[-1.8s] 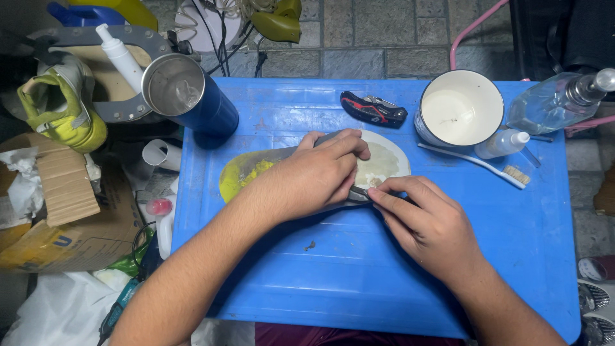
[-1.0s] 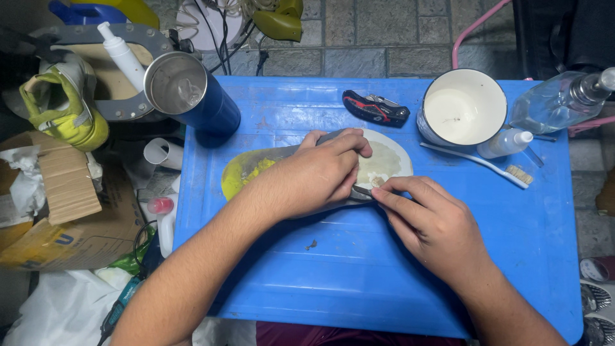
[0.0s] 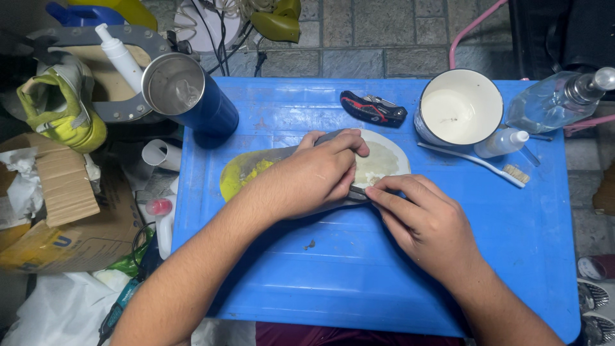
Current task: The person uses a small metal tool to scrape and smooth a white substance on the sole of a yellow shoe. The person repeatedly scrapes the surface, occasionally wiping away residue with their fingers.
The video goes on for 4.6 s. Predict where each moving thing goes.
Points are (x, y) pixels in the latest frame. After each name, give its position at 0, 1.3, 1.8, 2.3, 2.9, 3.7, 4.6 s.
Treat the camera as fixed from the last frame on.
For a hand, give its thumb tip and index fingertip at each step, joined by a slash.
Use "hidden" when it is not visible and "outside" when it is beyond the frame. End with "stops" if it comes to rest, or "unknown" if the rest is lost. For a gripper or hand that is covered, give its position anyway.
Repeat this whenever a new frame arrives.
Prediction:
slim metal utility knife with red end: (381, 200) (422, 169) (427, 182) (440, 246) hidden hidden hidden
left hand: (352, 178)/(346, 173) (349, 194)/(350, 190) (352, 197)/(351, 166) (353, 187)/(347, 163) (343, 160)/(340, 147) (342, 190)/(340, 172) (315, 172)/(314, 159)
right hand: (377, 209)/(369, 189) (421, 172)/(431, 154) (426, 182)/(431, 156) (416, 188)/(427, 166) (373, 204)/(376, 165) stops

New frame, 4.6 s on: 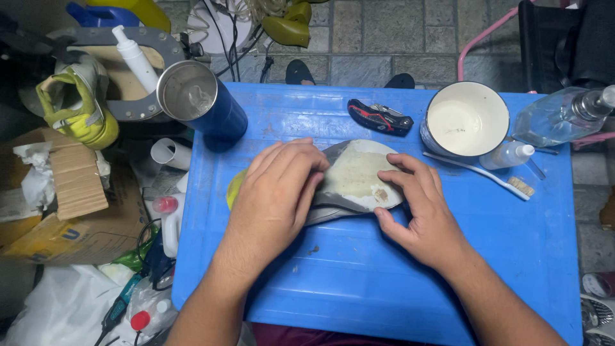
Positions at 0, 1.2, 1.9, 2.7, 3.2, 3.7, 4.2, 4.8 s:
yellow and grey shoe with worn sole: (316, 183) (323, 182) (318, 181) (320, 197) (322, 196) (323, 195) (322, 196) (333, 198)
left hand: (322, 176)/(321, 164) (348, 194)/(355, 170) (303, 212)/(286, 145) (304, 214)/(302, 195) (318, 207)/(313, 204) (311, 201)/(313, 185) (316, 188)/(318, 176) (323, 216)/(321, 205)
right hand: (377, 213)/(381, 174) (380, 214)/(391, 171) (353, 236)/(351, 184) (347, 218)/(340, 191) (349, 216)/(341, 194) (351, 214)/(343, 194) (356, 210)/(349, 192) (364, 201)/(364, 184)

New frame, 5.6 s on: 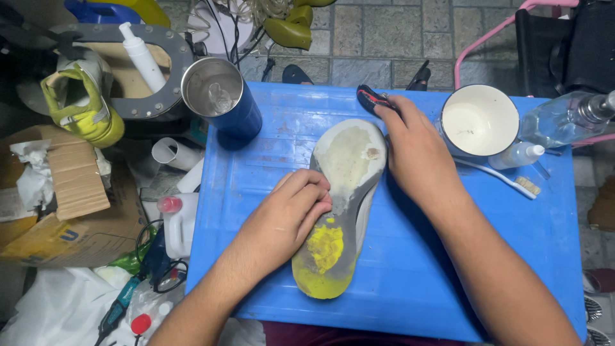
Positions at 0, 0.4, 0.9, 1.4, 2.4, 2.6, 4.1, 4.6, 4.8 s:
yellow and grey shoe with worn sole: (339, 209) (332, 214) (351, 219) (331, 204) (343, 201) (344, 200) (335, 199) stops
black and red folding knife: (383, 107) (390, 143) (415, 185) (427, 181) (417, 180) stops
left hand: (329, 212)/(325, 201) (320, 218)/(347, 193) (332, 217)/(371, 197) (339, 240)/(323, 185) (349, 203)/(330, 182) (351, 203)/(335, 180) (349, 239)/(346, 173) (341, 223)/(344, 202) (338, 223)/(331, 191)
right hand: (392, 141)/(382, 112) (389, 164)/(397, 131) (406, 211)/(423, 173) (435, 187)/(436, 170) (366, 199)/(369, 188) (362, 199)/(370, 187) (413, 181)/(422, 174) (383, 207)/(380, 164) (377, 217)/(367, 192)

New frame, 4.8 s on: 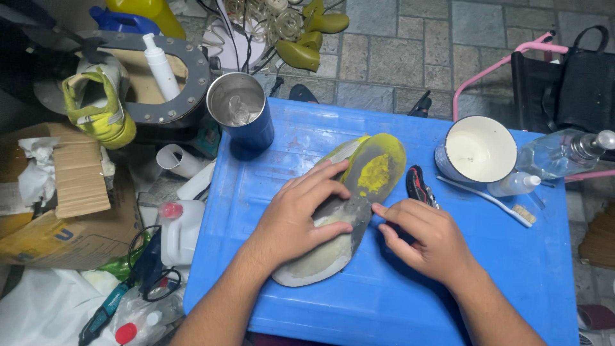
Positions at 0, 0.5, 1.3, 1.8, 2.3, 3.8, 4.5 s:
slim metal utility knife with red end: hidden hidden hidden hidden (457, 240) (385, 222) hidden
left hand: (348, 230)/(343, 199) (350, 225)/(349, 204) (352, 227)/(354, 180) (351, 225)/(353, 178) (353, 223)/(354, 208) (350, 221)/(345, 189) unknown
right hand: (384, 228)/(377, 202) (385, 220)/(388, 191) (382, 214)/(386, 194) (376, 208)/(381, 191) (436, 238)/(456, 223) (379, 230)/(369, 199) (372, 231)/(360, 200)

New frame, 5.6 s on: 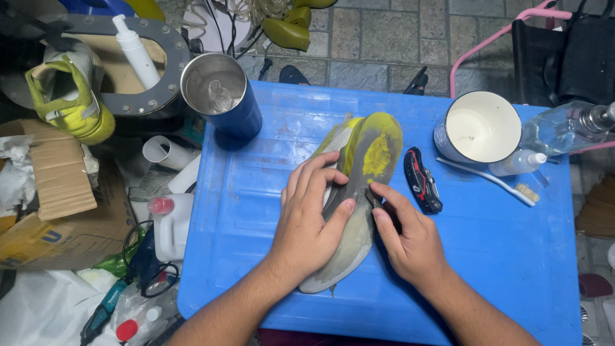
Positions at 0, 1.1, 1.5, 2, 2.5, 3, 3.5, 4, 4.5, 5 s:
yellow and grey shoe with worn sole: (350, 200) (351, 200) (351, 200) (350, 200) (346, 198) (346, 200) (325, 193) (328, 192) (324, 190) (325, 189)
slim metal utility knife with red end: (382, 213) (389, 211) (383, 211) (400, 204) (382, 211) (384, 208) (407, 209) (392, 226) (379, 223) (372, 224)
left hand: (350, 204)/(341, 180) (350, 204)/(342, 179) (350, 203)/(342, 180) (348, 205)/(340, 179) (349, 208)/(340, 177) (348, 259)/(341, 178) (298, 229)/(319, 173) (325, 189)/(324, 166) (320, 184)/(321, 163) (320, 184)/(321, 162)
right hand: (376, 213)/(374, 185) (385, 210)/(381, 184) (376, 210)/(372, 183) (391, 201)/(387, 176) (374, 211)/(371, 184) (378, 204)/(374, 182) (403, 213)/(406, 188) (381, 228)/(381, 212) (364, 222)/(370, 210) (373, 231)/(348, 209)

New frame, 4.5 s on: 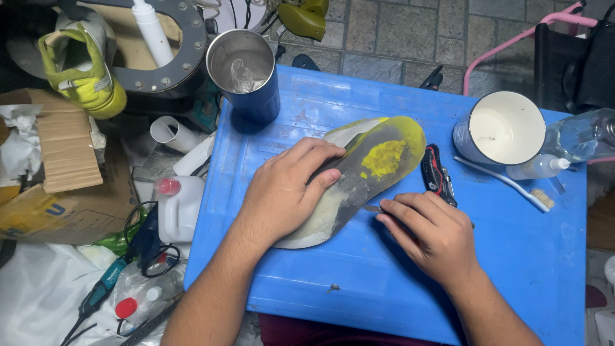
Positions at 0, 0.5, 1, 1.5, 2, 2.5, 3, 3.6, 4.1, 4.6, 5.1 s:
yellow and grey shoe with worn sole: (342, 181) (342, 179) (341, 178) (342, 174) (341, 173) (341, 173) (343, 172) (346, 193) (343, 187) stops
slim metal utility knife with red end: (397, 217) (390, 218) (389, 215) (387, 212) (386, 208) (385, 206) (411, 234) stops
left hand: (339, 174)/(340, 153) (339, 174)/(340, 152) (337, 170)/(339, 149) (340, 172)/(340, 147) (341, 174)/(338, 146) (342, 176)/(342, 148) (341, 177)/(341, 144) (340, 205)/(353, 180) (348, 239)/(348, 232) (352, 231)/(350, 223) (349, 220)/(347, 214)
right hand: (379, 216)/(386, 204) (387, 226)/(364, 201) (385, 223)/(363, 197) (378, 213)/(363, 191) (377, 209)/(366, 190) (378, 201)/(364, 184) (394, 245)/(402, 235) (380, 222)/(433, 140) (375, 221)/(434, 146) (375, 218)/(429, 143) (378, 216)/(426, 142)

